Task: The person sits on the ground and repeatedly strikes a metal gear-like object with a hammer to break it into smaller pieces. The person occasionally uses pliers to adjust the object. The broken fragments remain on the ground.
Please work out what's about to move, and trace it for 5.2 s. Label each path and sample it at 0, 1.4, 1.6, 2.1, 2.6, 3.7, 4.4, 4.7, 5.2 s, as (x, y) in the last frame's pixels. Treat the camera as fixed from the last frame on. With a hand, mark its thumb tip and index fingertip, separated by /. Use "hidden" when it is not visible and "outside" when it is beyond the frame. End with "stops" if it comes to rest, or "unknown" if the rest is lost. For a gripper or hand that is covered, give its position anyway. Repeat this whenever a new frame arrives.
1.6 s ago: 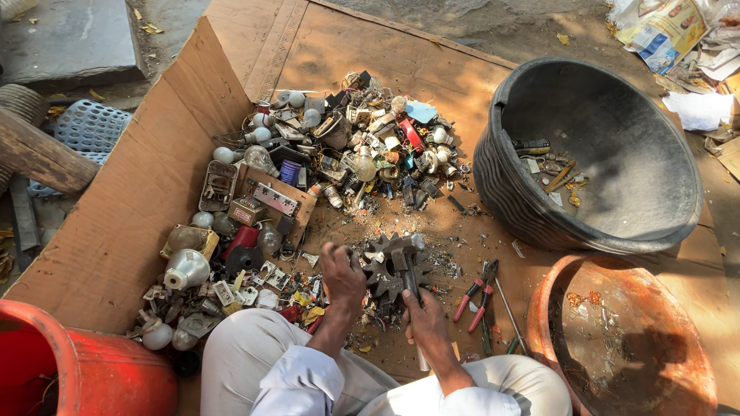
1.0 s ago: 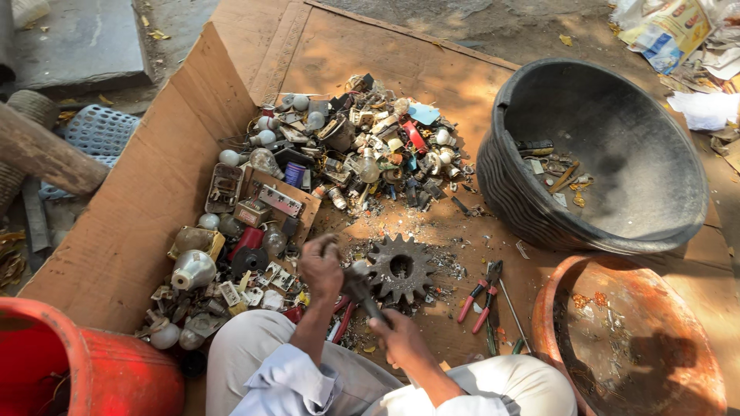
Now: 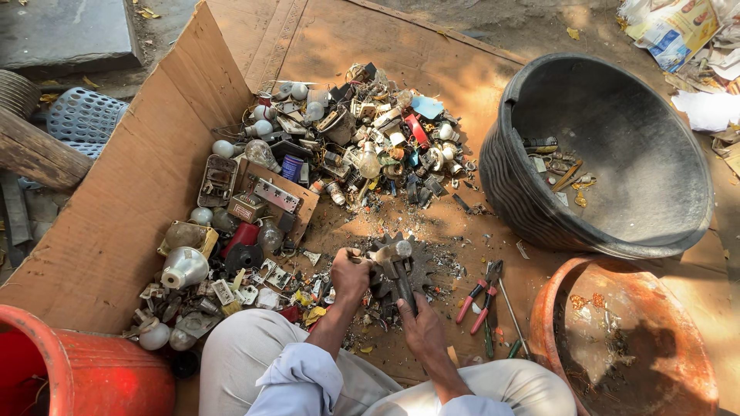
metal hammer: (401, 275) (398, 271) (409, 266) (420, 274) (427, 271) (398, 273) (412, 270) (400, 278) (412, 278)
right hand: (399, 300)/(405, 297) (399, 295)/(406, 290) (408, 294)/(416, 282) (413, 302)/(422, 281) (420, 296)/(426, 279) (400, 301)/(412, 300) (410, 293)/(416, 285) (397, 300)/(414, 285) (410, 301)/(405, 304)

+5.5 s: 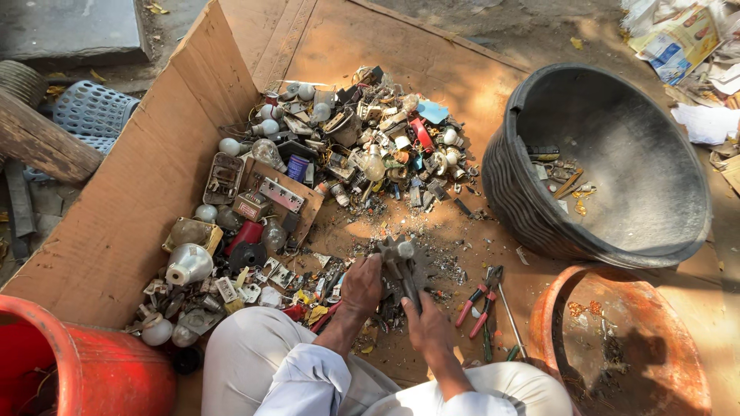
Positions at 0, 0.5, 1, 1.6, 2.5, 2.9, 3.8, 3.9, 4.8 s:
metal hammer: (406, 275) (413, 275) (414, 274) (415, 282) stops
small electrical scrap part: (375, 258) (376, 259) (377, 260) (390, 269) (387, 316) stops
left hand: (376, 268)/(378, 260) (376, 268)/(378, 261) (375, 264)/(371, 259) (392, 273)/(387, 267) (382, 312)/(383, 305) (390, 330)/(390, 320) (385, 305)/(385, 302) (384, 305)/(383, 301) (384, 301)/(380, 298)
right hand: (404, 296)/(419, 287) (411, 296)/(413, 300) (412, 299)/(417, 294) (414, 296)/(430, 288) (401, 321)/(393, 314) (403, 326)/(401, 316) (402, 321)/(396, 315) (398, 320)/(393, 314) (399, 317)/(400, 313)

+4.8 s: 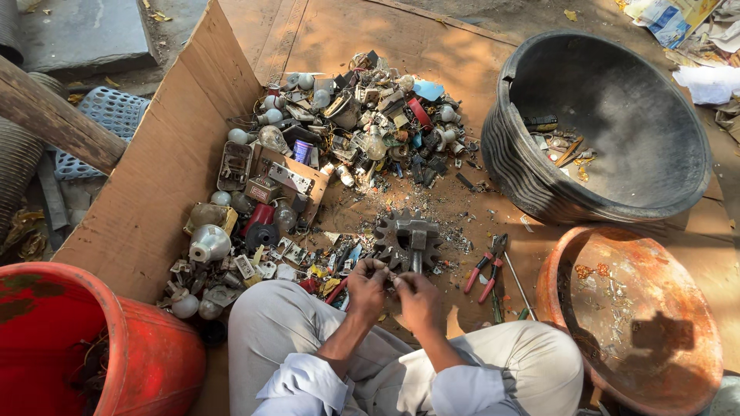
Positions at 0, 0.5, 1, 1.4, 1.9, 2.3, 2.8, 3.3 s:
left hand: (387, 268)/(383, 266) (379, 268)/(374, 264) (382, 263)/(377, 261) (389, 265)/(383, 264) (387, 264)/(381, 263) (394, 265)/(398, 267) (402, 270)/(405, 275) (397, 270)/(398, 267)
right hand: (402, 283)/(402, 280) (403, 281)/(405, 278) (401, 286)/(404, 271) (400, 278)/(398, 273) (401, 283)/(397, 276) (406, 273)/(400, 271) (415, 270)/(408, 276) (413, 272)/(405, 269)

